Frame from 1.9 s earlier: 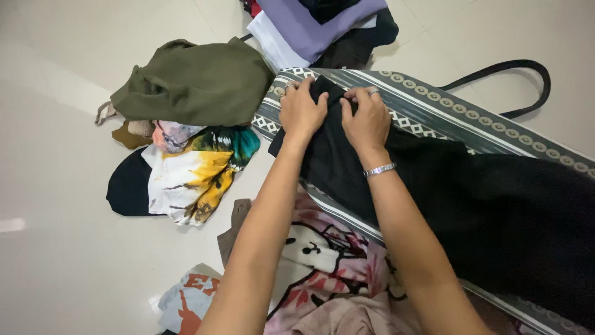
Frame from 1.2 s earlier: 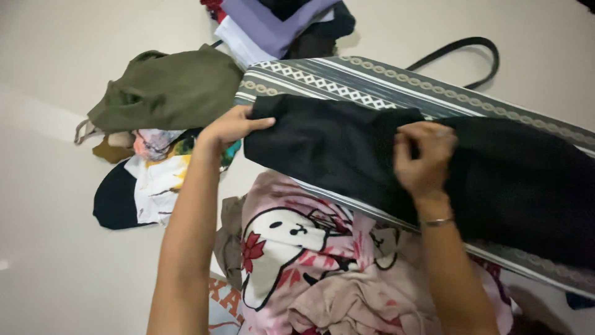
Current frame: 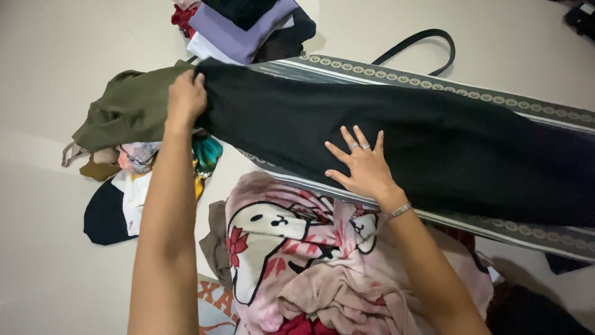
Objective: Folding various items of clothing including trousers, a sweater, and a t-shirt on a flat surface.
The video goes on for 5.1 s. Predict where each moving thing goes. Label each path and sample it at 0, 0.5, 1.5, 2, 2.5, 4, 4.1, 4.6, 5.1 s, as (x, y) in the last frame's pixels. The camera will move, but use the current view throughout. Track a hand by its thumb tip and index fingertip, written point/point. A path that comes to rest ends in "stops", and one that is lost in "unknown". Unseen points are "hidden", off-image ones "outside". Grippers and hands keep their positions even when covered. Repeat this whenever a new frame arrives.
black trousers: (400, 147) (401, 146) (412, 146) (412, 144) (425, 147) (430, 148) (431, 148) (417, 143) (437, 150)
left hand: (200, 73)/(197, 75) (206, 94)/(202, 88) (329, 134)/(328, 117) (337, 145)/(335, 127) (312, 132)/(299, 104) (276, 127)/(260, 121) (272, 126)/(260, 121) (272, 97)/(261, 80) (392, 166)/(391, 138)
right hand: (327, 175)/(327, 145) (324, 180)/(328, 146) (337, 113)/(350, 105) (343, 107)/(353, 96) (344, 121)/(364, 98) (331, 156)/(343, 129) (329, 158)/(341, 131) (363, 150)/(371, 127) (393, 137)/(388, 132)

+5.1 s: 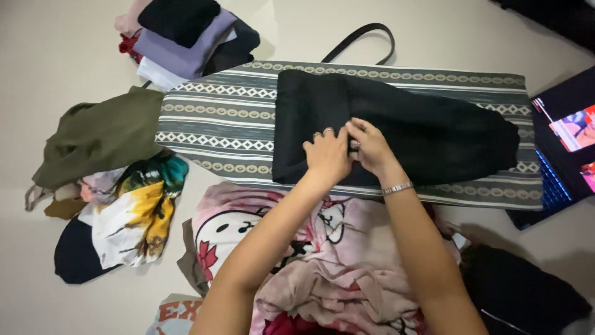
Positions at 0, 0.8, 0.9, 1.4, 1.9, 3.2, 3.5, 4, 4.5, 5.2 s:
black trousers: (390, 128) (396, 135) (397, 133) (394, 129) (387, 128) (332, 122) (333, 122) (334, 122) (333, 124) (330, 124)
left hand: (351, 151)/(344, 124) (327, 128)/(320, 109) (320, 133)/(307, 105) (320, 134)/(300, 105) (289, 118)/(270, 111) (333, 148)/(322, 118) (334, 149)/(322, 117) (335, 149)/(324, 118) (334, 146)/(318, 114) (238, 123)/(238, 125)
right hand: (349, 124)/(346, 120) (349, 125)/(363, 106) (346, 128)/(365, 104) (320, 119)/(334, 90) (326, 117)/(339, 97) (379, 90)/(381, 93) (384, 98)/(389, 95) (374, 103)/(375, 86) (333, 138)/(337, 113) (332, 141)/(336, 118)

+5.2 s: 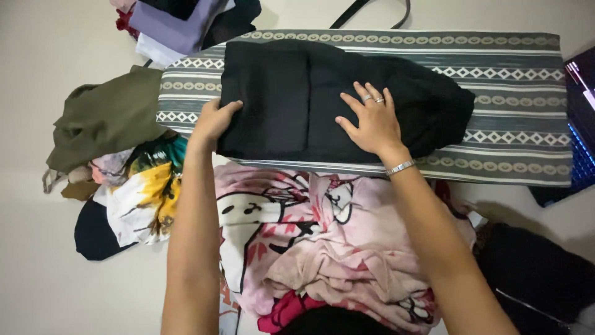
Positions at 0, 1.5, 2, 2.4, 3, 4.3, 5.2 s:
black trousers: (337, 102) (413, 95) (406, 97) (406, 117) (517, 213) (566, 290) (530, 277)
left hand: (239, 103)/(240, 105) (361, 95)/(337, 77) (358, 107)/(338, 82) (354, 124)/(346, 120) (438, 206)/(446, 194) (481, 269)/(462, 241) (316, 137)/(303, 114)
right hand: (338, 121)/(344, 95) (448, 91)/(469, 85) (438, 95)/(472, 100) (425, 117)/(441, 105) (532, 218)/(565, 206) (546, 266)/(594, 264) (321, 151)/(324, 123)

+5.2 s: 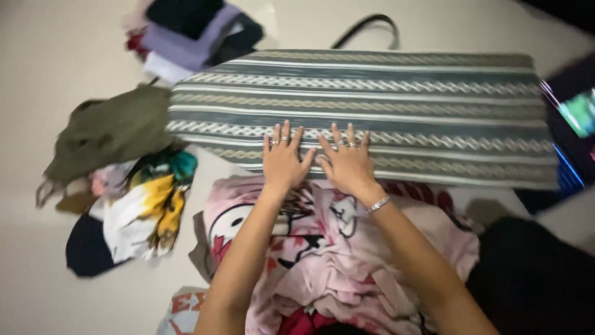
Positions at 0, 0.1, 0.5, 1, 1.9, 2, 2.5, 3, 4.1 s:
olive green top: (110, 130) (110, 130) (110, 130) (110, 130) (115, 147) (106, 150) (181, 148) (288, 101) (313, 157)
left hand: (312, 147)/(300, 126) (290, 146)/(277, 125) (224, 148)/(206, 129) (129, 171)/(112, 166) (142, 165)/(136, 152) (140, 172)/(134, 156) (210, 195)/(216, 199) (210, 156)/(207, 154) (335, 110)/(341, 110)
right hand: (318, 160)/(319, 133) (292, 159)/(291, 133) (233, 164)/(227, 138) (172, 175)/(158, 152) (157, 160)/(128, 135) (156, 159)/(128, 142) (182, 142)/(175, 137) (236, 125)/(230, 117) (403, 152)/(391, 116)

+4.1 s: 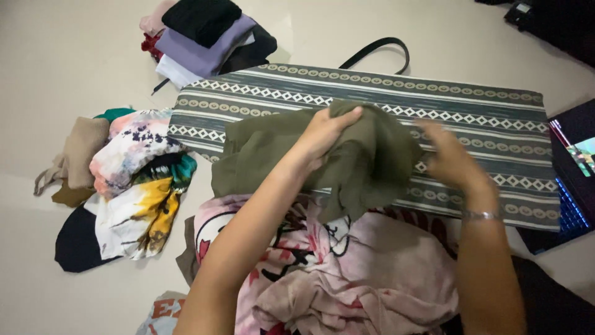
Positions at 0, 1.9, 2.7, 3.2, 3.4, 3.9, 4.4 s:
olive green top: (330, 156) (399, 132) (365, 131) (367, 129) (367, 127) (365, 128) (364, 133)
left hand: (358, 111)/(363, 113) (264, 90)/(266, 80) (238, 123)/(223, 104) (244, 193)/(238, 178) (246, 182)/(234, 158) (240, 168)/(222, 145) (268, 161)/(267, 139)

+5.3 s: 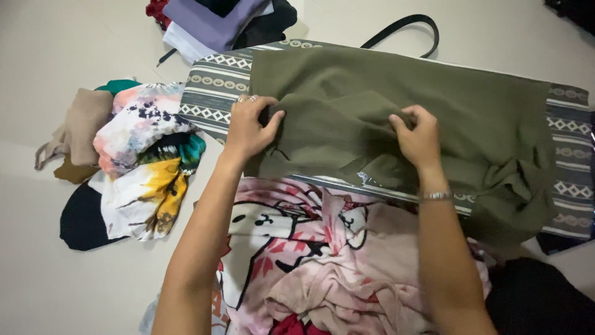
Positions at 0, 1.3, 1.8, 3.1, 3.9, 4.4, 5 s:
olive green top: (395, 126) (400, 120) (384, 113) (347, 115) (349, 115) (345, 116) (406, 134)
left hand: (283, 117)/(276, 104) (465, 218)/(493, 204) (402, 158)/(392, 125) (410, 108)/(409, 102) (394, 83)/(384, 53) (405, 130)/(392, 98) (460, 144)/(450, 118)
right hand: (389, 120)/(398, 117) (510, 211)/(513, 206) (411, 147)/(421, 137) (434, 146)/(439, 107) (384, 161)/(382, 126) (419, 137)/(441, 128) (486, 142)/(505, 126)

